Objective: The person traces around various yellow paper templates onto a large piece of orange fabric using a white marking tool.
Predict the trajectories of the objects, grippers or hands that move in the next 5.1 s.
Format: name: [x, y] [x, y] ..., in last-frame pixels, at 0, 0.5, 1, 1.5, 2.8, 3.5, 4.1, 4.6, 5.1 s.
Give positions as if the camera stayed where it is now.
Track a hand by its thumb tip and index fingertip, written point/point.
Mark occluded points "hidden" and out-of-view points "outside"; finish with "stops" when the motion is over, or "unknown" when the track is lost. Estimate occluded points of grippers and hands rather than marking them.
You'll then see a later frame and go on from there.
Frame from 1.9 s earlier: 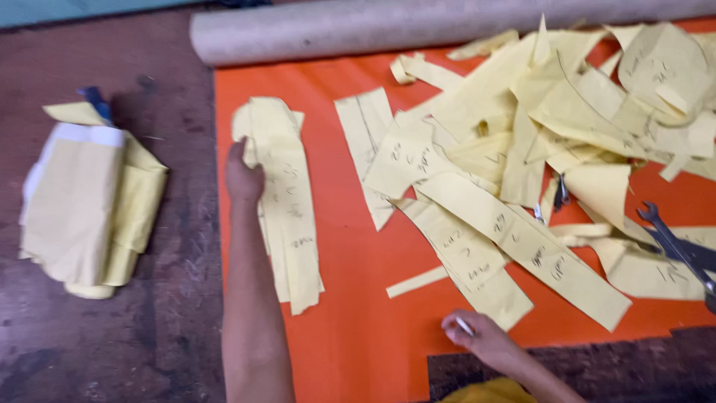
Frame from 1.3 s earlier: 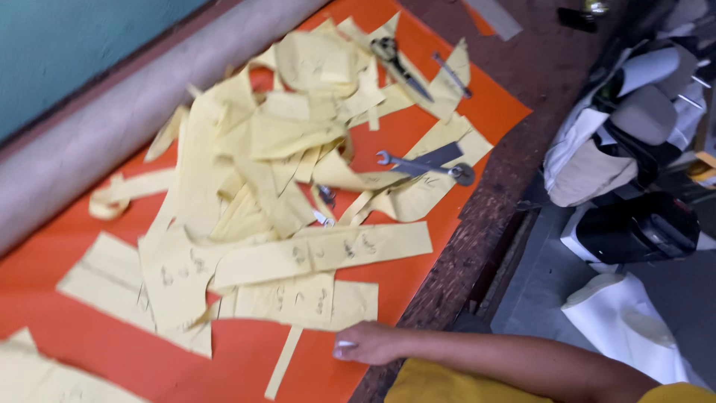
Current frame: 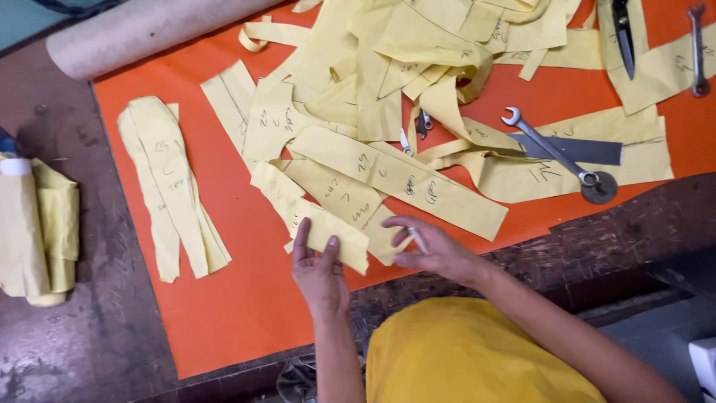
white marking tool: [418, 238] [521, 214] [595, 165] [624, 127] [642, 140] [633, 90] [598, 136] [579, 166] [577, 168]
short curved yellow paper template: [310, 217] [319, 239] [319, 232] [364, 218] [374, 237] stops
long blade-shaped yellow paper template: hidden hidden [523, 181] [523, 181] [546, 182] [609, 136] [589, 140] [592, 170] [577, 186]
flat metal ruler: [565, 149] [565, 149] [565, 149] [598, 135] [599, 142] [581, 117] [621, 113] stops
silver combination wrench: [549, 147] [549, 147] [578, 136] [603, 100] [597, 121] stops
left hand: [334, 242]/[309, 222] [352, 258]/[334, 239] [359, 259]/[336, 243] [441, 224]/[420, 205] [530, 181]/[537, 169] [567, 110]/[576, 99] [557, 117]/[548, 97] [555, 148]/[554, 117] [558, 179]/[557, 142]
right hand: [397, 260]/[386, 229] [510, 218]/[512, 210] [594, 174]/[605, 162] [620, 137]/[627, 122] [641, 143]/[640, 145] [631, 99]/[635, 99] [585, 148]/[586, 142] [576, 196]/[558, 167] [577, 205]/[549, 163]

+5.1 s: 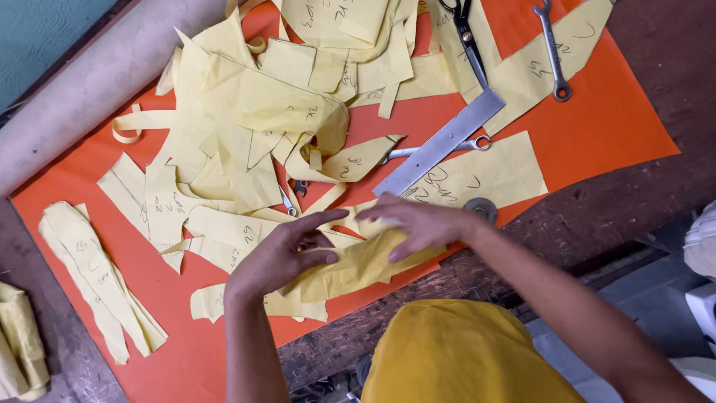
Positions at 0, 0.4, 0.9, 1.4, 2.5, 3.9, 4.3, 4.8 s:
white marking tool: [389, 222] [432, 207] [524, 171] [499, 194] [492, 216] [498, 161] [460, 158] [431, 78]
long blade-shaped yellow paper template: [356, 264] [368, 244] [405, 192] [415, 200] [416, 206] stops
round metal weight: [480, 210] [480, 210] [480, 210] [480, 210] [489, 214] hidden [504, 150] [504, 150]
large rounded yellow paper template: [333, 17] [333, 17] [333, 17] [333, 17] [333, 17] [334, 5] [302, 21] [302, 21]
rectangular yellow paper template: hidden hidden hidden hidden hidden [297, 55] [170, 36] outside
left hand: [337, 261]/[345, 213] [308, 257]/[310, 233] [296, 241]/[299, 232] [396, 255]/[401, 223] [401, 244]/[400, 218] [278, 82]/[274, 75] [165, 80]/[161, 79] [298, 179]/[275, 160]
right hand: [390, 261]/[361, 222] [426, 235]/[432, 222] [506, 182]/[497, 174] [485, 196]/[485, 175] [496, 216]/[495, 200] [485, 154]/[484, 138] [447, 155]/[445, 142] [418, 84]/[426, 83]

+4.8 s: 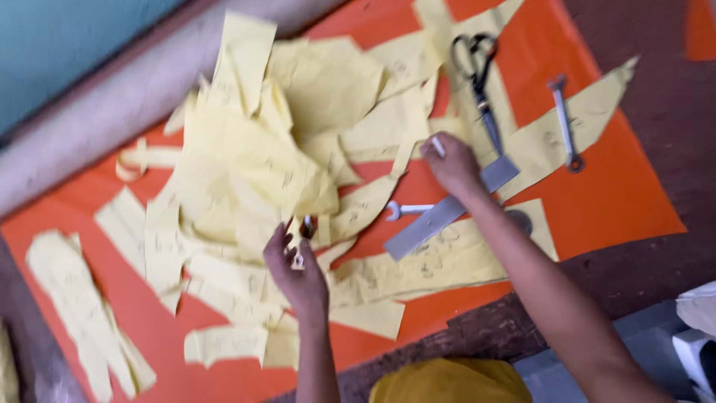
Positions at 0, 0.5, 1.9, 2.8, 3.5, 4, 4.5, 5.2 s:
white marking tool: [439, 147] [430, 275] [300, 347] [284, 294] [203, 364] [180, 389] outside [234, 395]
short curved yellow paper template: [255, 344] [255, 344] [229, 350] [115, 370] [98, 370] [98, 370] hidden hidden
long yellow paper strip template: [280, 293] [280, 293] [280, 293] [279, 283] [195, 355] outside [98, 394] [49, 366]
left hand: [304, 245]/[281, 226] [352, 285]/[328, 263] [256, 369]/[238, 355] [102, 356]/[76, 340] [156, 368]/[152, 332] [172, 395]/[200, 367] [40, 336]/[19, 324] [121, 319]/[102, 307]
right hand: [426, 151]/[433, 150] [418, 279]/[419, 269] [284, 365]/[284, 342] [275, 304]/[277, 286] [188, 381]/[204, 367] [165, 402]/[179, 394] outside outside

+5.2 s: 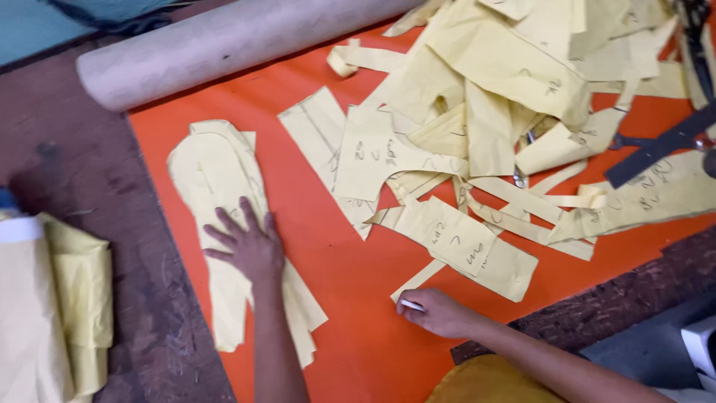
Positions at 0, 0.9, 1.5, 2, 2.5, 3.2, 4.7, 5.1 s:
white marking tool: [412, 306] [531, 261] [486, 217] [508, 239] [532, 267] [684, 224] [589, 244] [606, 217]
yellow paper template with horn-shaped tip: [447, 235] [447, 235] [464, 219] [400, 209] [383, 193] [406, 170] stops
long blade-shaped yellow paper template: [643, 201] [643, 201] [643, 201] [643, 201] [643, 201] [643, 201] [537, 271] [542, 258]
left hand: [272, 214]/[243, 199] [379, 206]/[364, 180] [388, 223]/[360, 202] [313, 179]/[299, 168] [420, 253]/[407, 224] [526, 248]/[526, 228] [519, 281]/[500, 256] [490, 265]/[465, 245]
right hand: [409, 316]/[406, 314] [513, 272]/[522, 248] [472, 230]/[481, 208] [495, 247]/[500, 230] [525, 263]/[528, 264] [667, 224]/[671, 216] [585, 260]/[581, 232] [597, 223]/[596, 216]

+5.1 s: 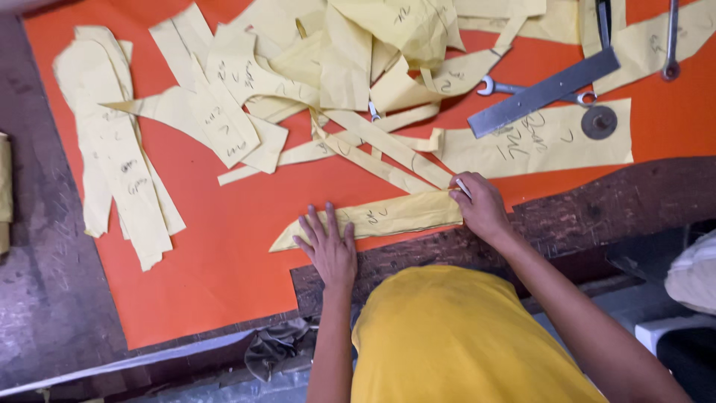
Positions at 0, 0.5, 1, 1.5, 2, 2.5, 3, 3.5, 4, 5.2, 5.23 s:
white marking tool: [463, 188] [465, 184] [433, 204] [393, 229] [436, 182] [426, 180] [445, 73] [443, 157] [400, 140] [502, 105] [492, 95]
pointed yellow paper template: [442, 82] [442, 82] [439, 93] [412, 172] [368, 180] [332, 157] [318, 113] [318, 113] [318, 113] hidden hidden
wide yellow paper template with narrow tail: [389, 18] [389, 18] [389, 18] [389, 18] [389, 18] [389, 18] [375, 11] [363, 120] [276, 73] [327, 141] [327, 141]
left hand: [350, 224]/[328, 204] [316, 232]/[294, 216] [366, 228]/[349, 205] [358, 195]/[344, 186] [319, 196]/[309, 183] [255, 167]/[242, 154] [311, 171]/[286, 160] [370, 118]/[367, 106] [220, 58]/[224, 30] [196, 182]/[183, 188] [200, 187]/[184, 193]
right hand: [453, 194]/[456, 186] [454, 193]/[458, 179] [417, 119]/[421, 104] [390, 223]/[381, 206] [420, 198]/[420, 193] [410, 192]/[403, 172] [425, 67]/[428, 72] [416, 167]/[415, 149] [373, 152]/[369, 149] [483, 114]/[487, 98] [471, 105]/[476, 88]

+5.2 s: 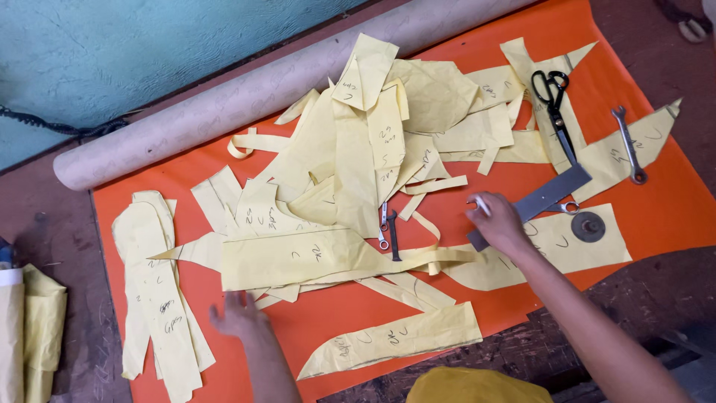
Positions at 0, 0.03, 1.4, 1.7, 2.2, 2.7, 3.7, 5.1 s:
white marking tool: [482, 206] [472, 199] [437, 295] [433, 246] [431, 154] [531, 282] outside [468, 200]
small tapered yellow paper template: [387, 132] [387, 132] [298, 259] [283, 246] [285, 245] [285, 245] [285, 245] hidden
long yellow paper template with center line: [423, 160] [423, 160] [423, 160] [423, 160] [397, 138] [440, 188] [592, 341] [342, 260]
left hand: [224, 299]/[211, 306] [227, 304]/[212, 311] [261, 266]/[254, 255] [261, 273]/[242, 275] [314, 298]/[293, 295] [429, 240]/[415, 231] [444, 250]/[438, 226] [235, 250]/[210, 235]
right hand: [468, 215]/[469, 201] [456, 209]/[458, 195] [424, 311]/[422, 309] [423, 248]/[423, 252] [416, 163]/[422, 169] [508, 284]/[510, 282] [690, 351]/[679, 340] [447, 201]/[454, 204]

